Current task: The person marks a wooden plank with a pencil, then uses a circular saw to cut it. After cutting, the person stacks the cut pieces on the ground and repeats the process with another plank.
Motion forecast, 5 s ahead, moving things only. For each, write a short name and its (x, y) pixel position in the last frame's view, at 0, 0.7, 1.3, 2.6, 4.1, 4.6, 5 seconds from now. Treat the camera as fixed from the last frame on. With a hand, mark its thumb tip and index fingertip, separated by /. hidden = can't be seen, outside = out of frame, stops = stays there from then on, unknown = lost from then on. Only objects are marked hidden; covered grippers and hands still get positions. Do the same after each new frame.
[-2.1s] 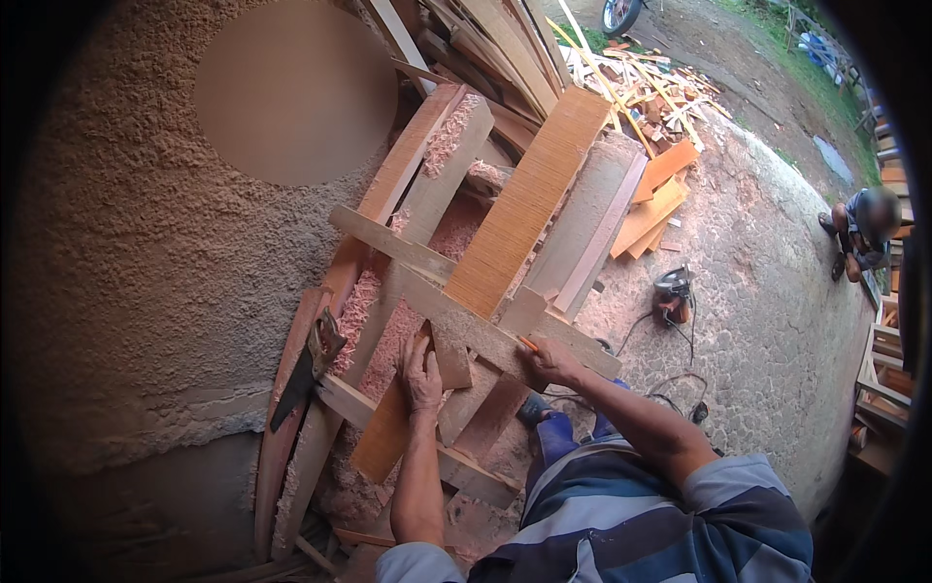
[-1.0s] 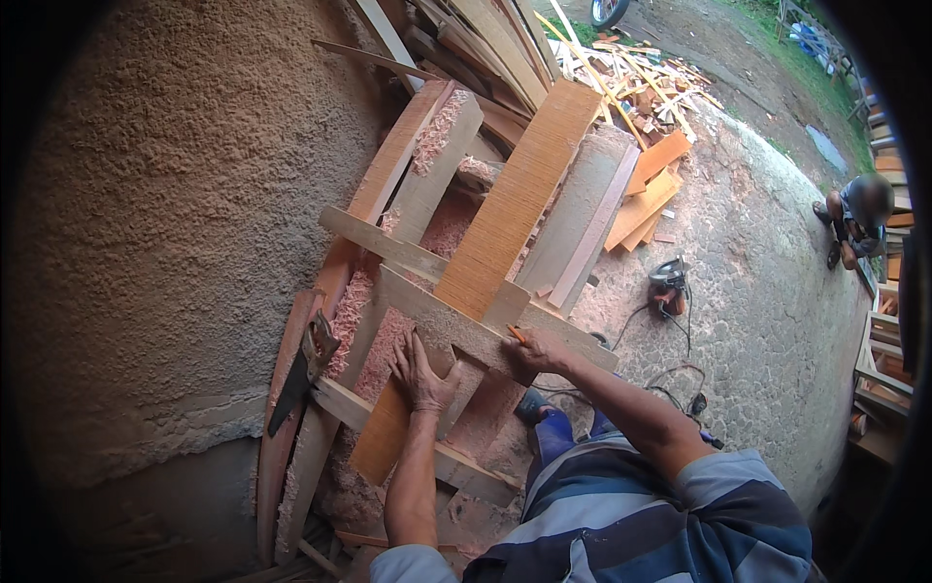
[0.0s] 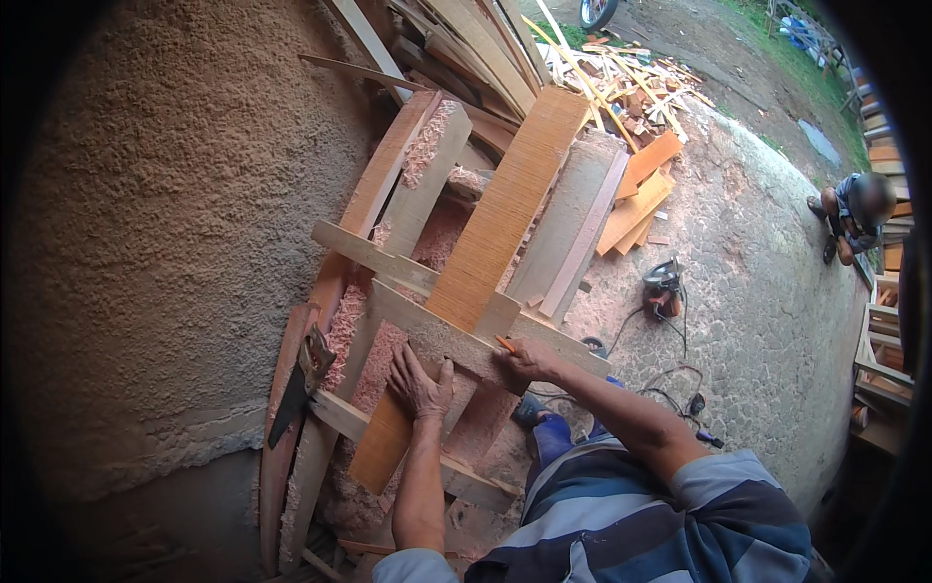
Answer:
orange pencil: (504, 344) (575, 222) (585, 203) stops
circular saw: (663, 291) (663, 291) (663, 291) (680, 286) (553, 339) stops
wooden cutting guide jig: (447, 338) (450, 349) (443, 351) (415, 387) (450, 333) stops
left hand: (450, 363)/(403, 345) (447, 367)/(401, 348) (438, 367)/(394, 347) (428, 378)/(376, 363) (456, 354)/(409, 336) stops
right hand: (494, 354)/(505, 359) (591, 218)/(575, 217) (632, 357)/(627, 347) (664, 306)/(656, 290) (560, 391)/(558, 360) (553, 388)/(550, 357) (559, 397)/(554, 371)

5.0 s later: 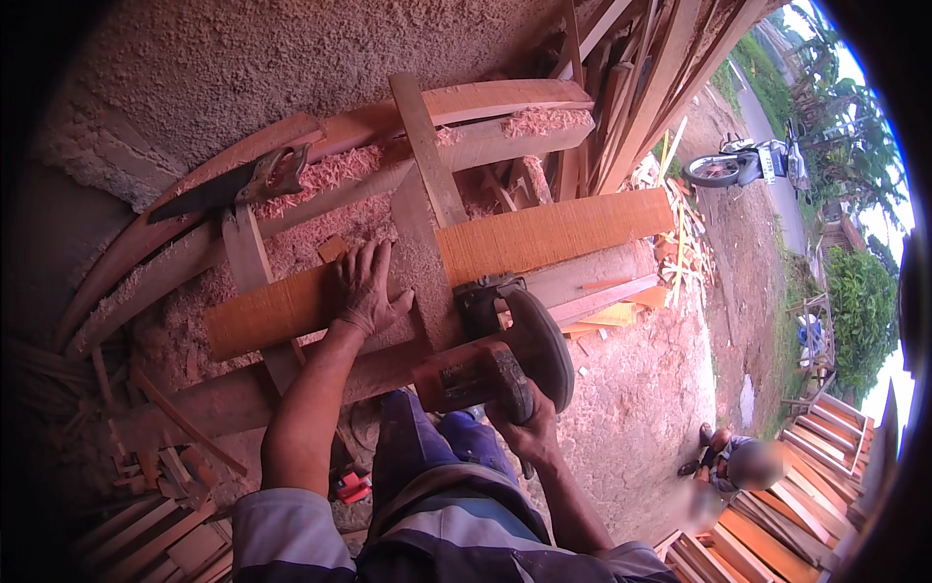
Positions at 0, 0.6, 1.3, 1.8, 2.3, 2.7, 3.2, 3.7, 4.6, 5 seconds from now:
circular saw: (498, 354) (509, 352) (506, 337) (502, 326) (500, 321) (500, 320) (490, 307) (484, 288) (468, 252) (458, 212)
wooden cutting guide jig: (424, 270) (432, 274) (429, 264) (431, 260) (430, 253) (429, 255) (428, 259) (424, 256) (420, 241) (438, 299)
wide orange plank: (459, 255) (458, 255) (453, 255) (336, 291) (337, 289) (336, 290) (333, 295) (333, 296) (323, 298) (324, 299)
right hand: (490, 410)/(499, 384) (499, 413)/(508, 394) (501, 395)/(506, 383) (501, 383)/(504, 366) (501, 374)/(501, 356) (501, 374)/(502, 336) (487, 365)/(494, 349) (476, 349)/(486, 327) (465, 305)/(471, 281) (452, 254)/(456, 231)

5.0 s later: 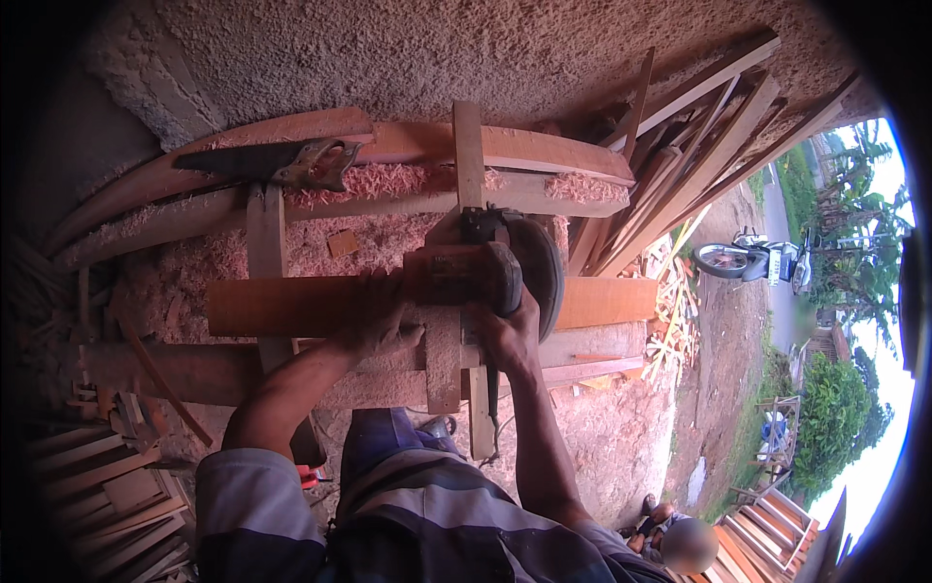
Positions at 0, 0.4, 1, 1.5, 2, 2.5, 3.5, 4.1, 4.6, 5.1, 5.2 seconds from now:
circular saw: (492, 271) (610, 206) (634, 488) (579, 507) (565, 458) (534, 430) (524, 426) stops
wooden cutting guide jig: (443, 335) (441, 317) (402, 297) (367, 267) (343, 249) (380, 193) (347, 286) (416, 308) (438, 316) (498, 326) (546, 346)
wide orange plank: (335, 306) (338, 304) (484, 295) (484, 295) (484, 295) (484, 295) (484, 295) (484, 295) (484, 295) (484, 295) (365, 303)
left hand: (410, 333)/(410, 279) (413, 325)/(410, 271) (386, 303)/(384, 250) (367, 288)/(366, 236) (367, 288)/(363, 236) (401, 285)/(389, 233) (390, 325)/(359, 254) (396, 314)/(388, 258) (380, 337)/(364, 310) (298, 326)/(317, 335) (305, 314)/(329, 320)
right hand: (474, 306)/(481, 283) (614, 269)/(615, 261) (622, 515)/(637, 508) (554, 501)/(585, 492) (529, 461)/(538, 445) (504, 426)/(508, 419) (476, 424)/(480, 417) (498, 387)/(499, 376) (446, 366)/(446, 369) (499, 391)/(493, 397) (534, 406)/(527, 409)

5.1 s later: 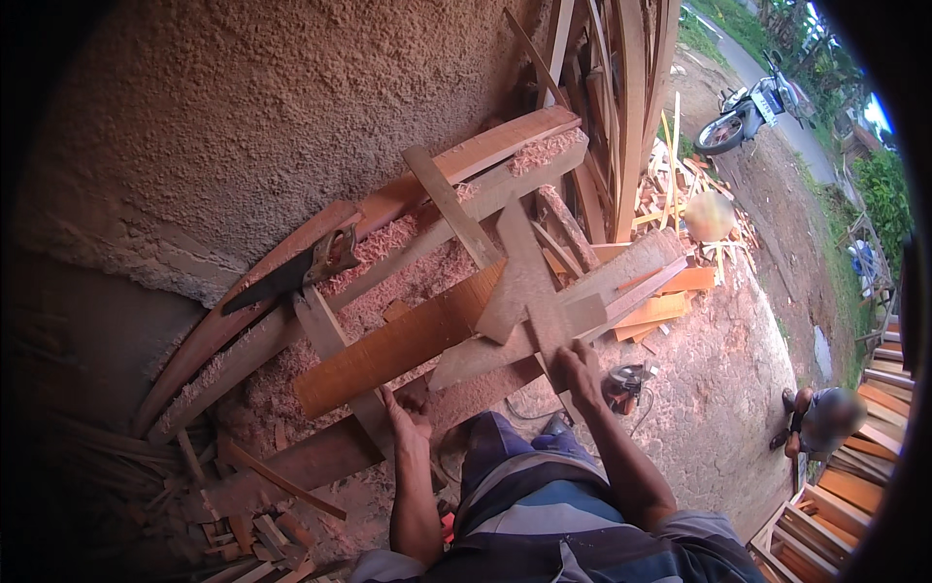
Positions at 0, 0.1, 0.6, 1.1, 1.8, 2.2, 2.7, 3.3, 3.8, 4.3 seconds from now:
wooden cutting guide jig: (532, 299) (581, 293) (659, 332) (635, 343) (590, 318) (456, 237) (409, 186) (417, 200) stops
wide orange plank: (408, 340) (417, 335) (390, 331) (458, 270) (475, 311) (458, 328) stops
thin wooden measuring strip: (287, 482) (287, 482) (287, 482) (287, 482) (287, 482) (287, 482) (277, 476) (249, 396) (445, 330) (436, 340)
left hand: (379, 384)/(400, 387) (380, 373)/(405, 371) (326, 337)/(336, 325) (421, 278)/(404, 280) (427, 321)/(420, 310) (322, 436)/(316, 432) (330, 487)/(316, 495) (310, 463)/(292, 460) (393, 377)/(384, 354) (352, 384)/(340, 392)
right hand: (563, 352)/(563, 361) (602, 350)/(598, 356) (658, 391)/(654, 393) (636, 401)/(631, 408) (611, 381)/(606, 388) (502, 272)/(500, 283) (453, 192)/(457, 199) (449, 186)/(464, 188) (522, 292)/(528, 282) (530, 289)/(533, 282)

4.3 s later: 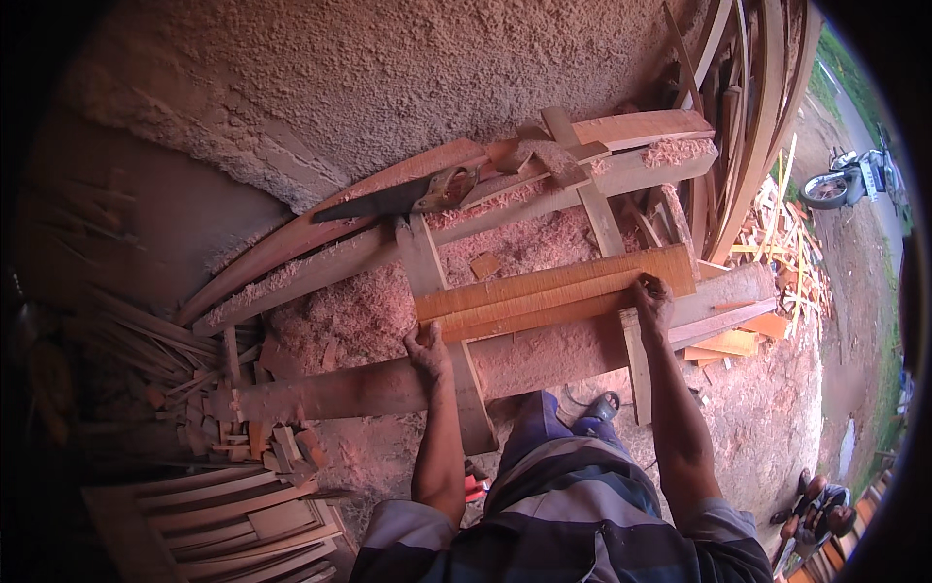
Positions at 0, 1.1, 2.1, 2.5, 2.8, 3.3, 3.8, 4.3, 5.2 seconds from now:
orange pencil: (732, 305) (732, 305) (732, 305) (732, 295) (732, 287) (731, 274) (698, 262) (648, 292) (687, 273)
thin wooden measuring strip: (539, 302) (552, 299) (571, 301) (575, 300) (558, 302) stops
left hand: (433, 323)/(417, 328) (417, 319)/(410, 321) (585, 281)/(552, 239) stops
right hand: (634, 280)/(638, 275) (627, 283)/(628, 282) (619, 278)/(623, 281) (708, 292)/(712, 292) (706, 291)/(711, 281) (708, 296)/(716, 289) (690, 298)/(695, 272) (645, 327)/(643, 295) (675, 302)/(679, 280)

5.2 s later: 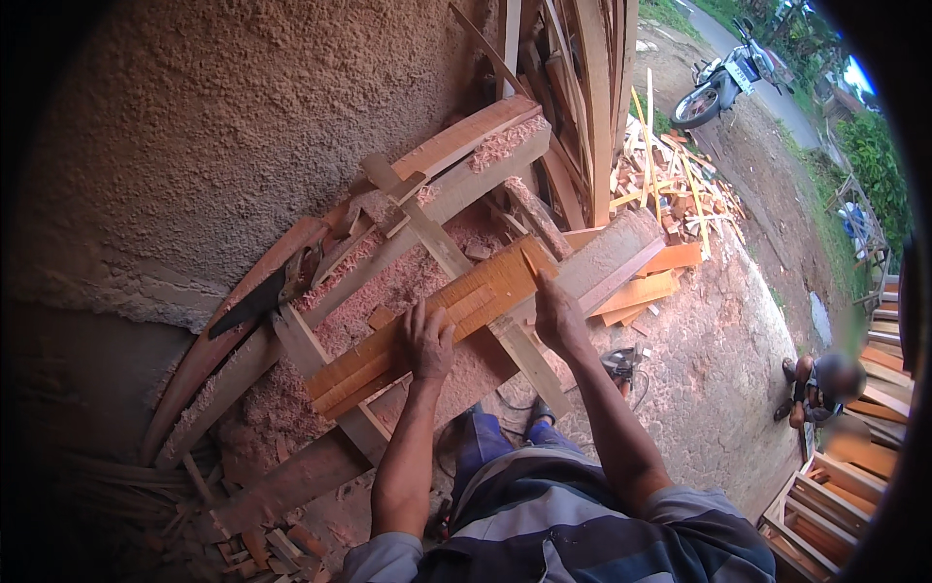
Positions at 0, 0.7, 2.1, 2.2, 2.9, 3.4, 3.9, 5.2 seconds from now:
orange pencil: (530, 265) (416, 206) (548, 358) (554, 359) (550, 357) (540, 296) (535, 296) (502, 293)
wooden cutting guide jig: (383, 211) (378, 211) (478, 312) stops
thin wooden measuring strip: (403, 347) (312, 446) (333, 448) stops
left hand: (453, 325)/(436, 300) (313, 453)/(315, 450) (471, 335)/(432, 283) (472, 335)/(435, 282) (470, 331)/(438, 285) stops
right hand: (537, 294)/(536, 270) (419, 208)/(425, 230) (527, 367)/(526, 375) (528, 366)/(527, 373) (526, 368)/(523, 374) (538, 332)/(539, 312) (514, 287)/(520, 287) (503, 297)/(508, 300)

